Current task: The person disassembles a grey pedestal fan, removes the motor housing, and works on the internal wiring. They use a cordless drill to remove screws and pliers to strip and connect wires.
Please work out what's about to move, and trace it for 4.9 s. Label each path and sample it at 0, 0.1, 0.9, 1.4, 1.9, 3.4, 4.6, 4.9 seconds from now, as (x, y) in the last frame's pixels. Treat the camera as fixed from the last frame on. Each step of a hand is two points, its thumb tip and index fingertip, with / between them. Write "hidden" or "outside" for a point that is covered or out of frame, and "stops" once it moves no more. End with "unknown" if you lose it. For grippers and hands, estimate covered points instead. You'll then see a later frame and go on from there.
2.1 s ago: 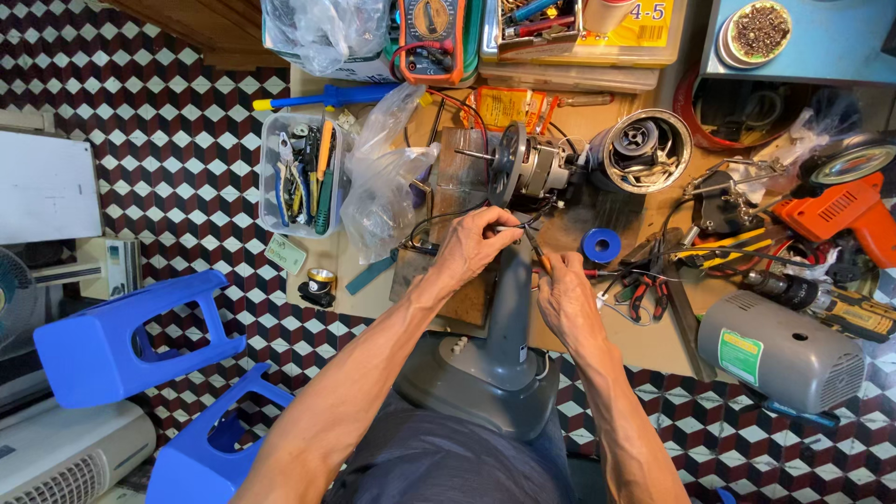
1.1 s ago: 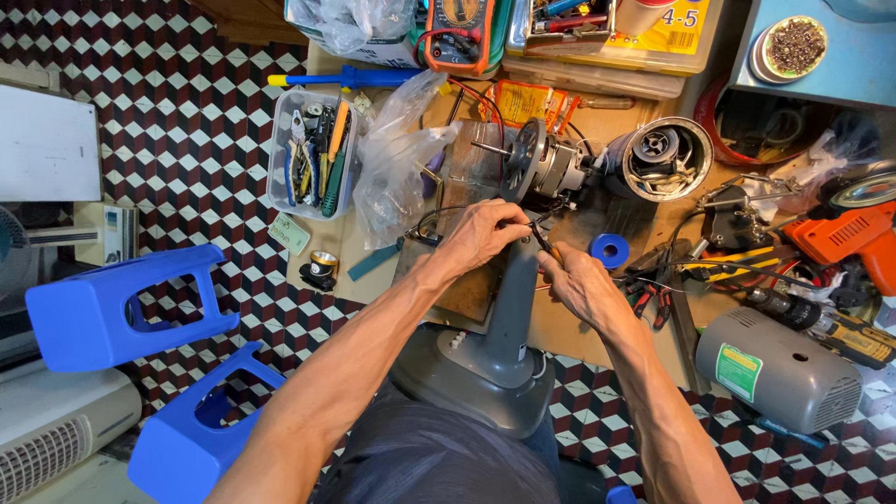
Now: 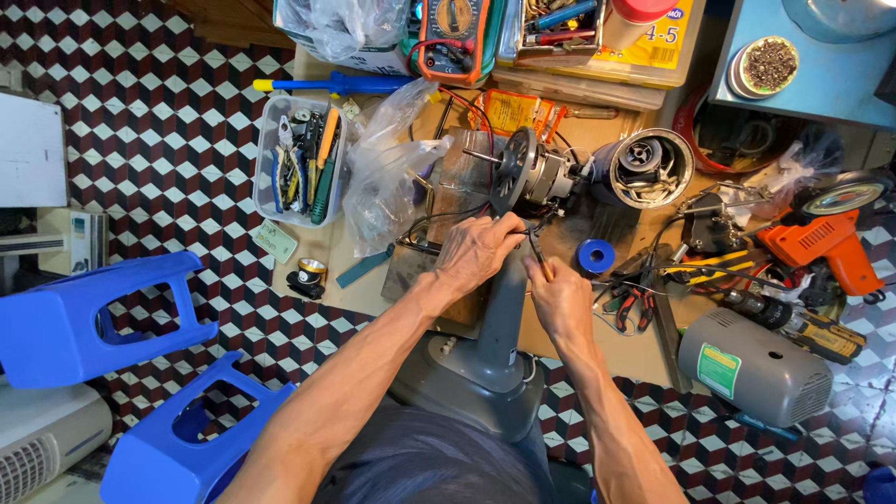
orange-handled cutting pliers: (539, 256) (540, 259) (528, 261) (534, 256) (534, 257) (579, 301) (564, 324) (564, 324)
thin black fan wire: (524, 231) (521, 233) (518, 231) (520, 228) (520, 226) (513, 226) (493, 231) (496, 231)
left hand: (519, 236)/(514, 228) (520, 237)/(515, 228) (516, 238)/(514, 229) (516, 235)/(516, 224) (518, 232)/(517, 222) (497, 228)/(494, 220) (483, 225)/(486, 237) (493, 220)/(498, 230)
right hand: (527, 260)/(544, 282) (529, 259)/(547, 276) (521, 277)/(541, 293) (530, 269)/(530, 257) (524, 262)/(531, 258) (568, 313)/(590, 303) (481, 244)/(491, 243) (487, 244)/(494, 242)

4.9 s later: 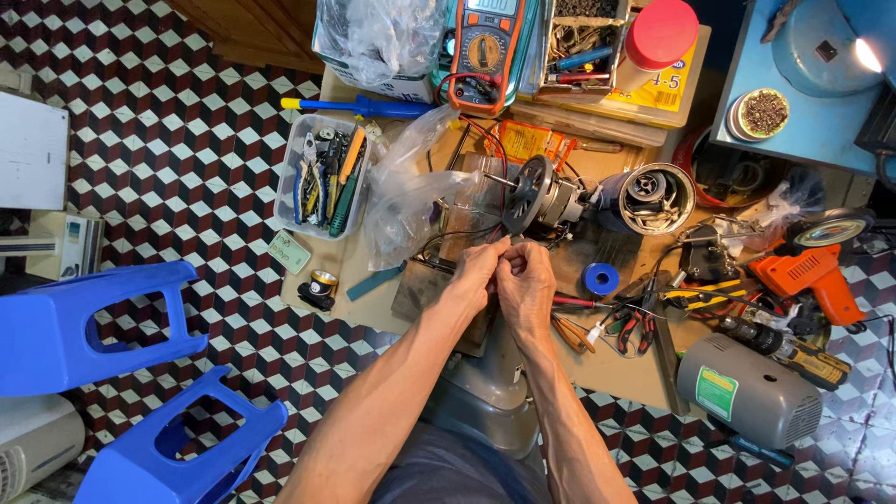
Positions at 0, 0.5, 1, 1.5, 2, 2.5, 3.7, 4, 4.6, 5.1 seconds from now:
grey plastic motor housing: (748, 391) (748, 391) (748, 391) (748, 391) (748, 391) (748, 391) (748, 391) (748, 391) (753, 395) (827, 419)
thin black fan wire: (510, 248) (514, 247) (515, 245) (518, 248) (521, 249) (532, 248) (514, 233) (514, 231) stops
left hand: (505, 238)/(508, 248) (510, 239)/(513, 248) (510, 237)/(514, 242) (519, 245)/(521, 245) (522, 244)/(521, 250) (510, 234)/(519, 239) (508, 226)/(514, 240) (504, 223)/(511, 234) (478, 257)/(477, 255) (508, 272)/(503, 264)
right hand: (504, 258)/(510, 257) (512, 261)/(521, 255) (511, 258)/(521, 260) (518, 261)/(528, 267) (519, 265)/(530, 274) (512, 285)/(521, 291) (564, 326)/(557, 322) (737, 445)/(740, 447) (757, 421)/(854, 408) (843, 454)/outside

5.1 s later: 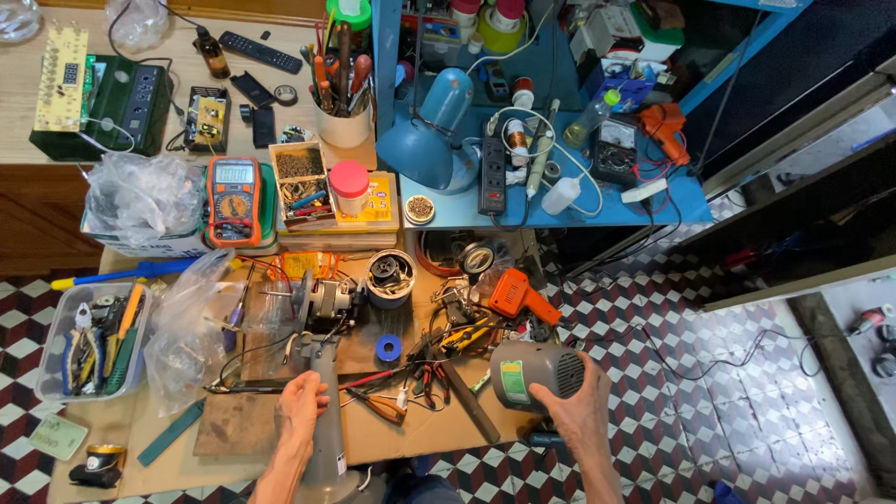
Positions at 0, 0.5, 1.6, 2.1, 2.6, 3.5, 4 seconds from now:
grey plastic motor housing: (538, 377) (643, 234) (632, 167) hidden hidden hidden hidden
thin black fan wire: (322, 340) (322, 340) (322, 340) (322, 340) (322, 340) (355, 341) (349, 349)
left hand: (314, 374)/(313, 373) (313, 379)/(328, 382) (355, 360)/(360, 356) (275, 425)/(295, 430) (280, 373)/(268, 363) (337, 346)/(326, 334) (333, 342)/(334, 355)
right hand: (535, 386)/(584, 351) (632, 237)/(691, 206) (624, 162)/(670, 142) (550, 285)/(557, 274) (421, 421)/(424, 412) (386, 457)/(395, 450) (407, 434)/(414, 430)

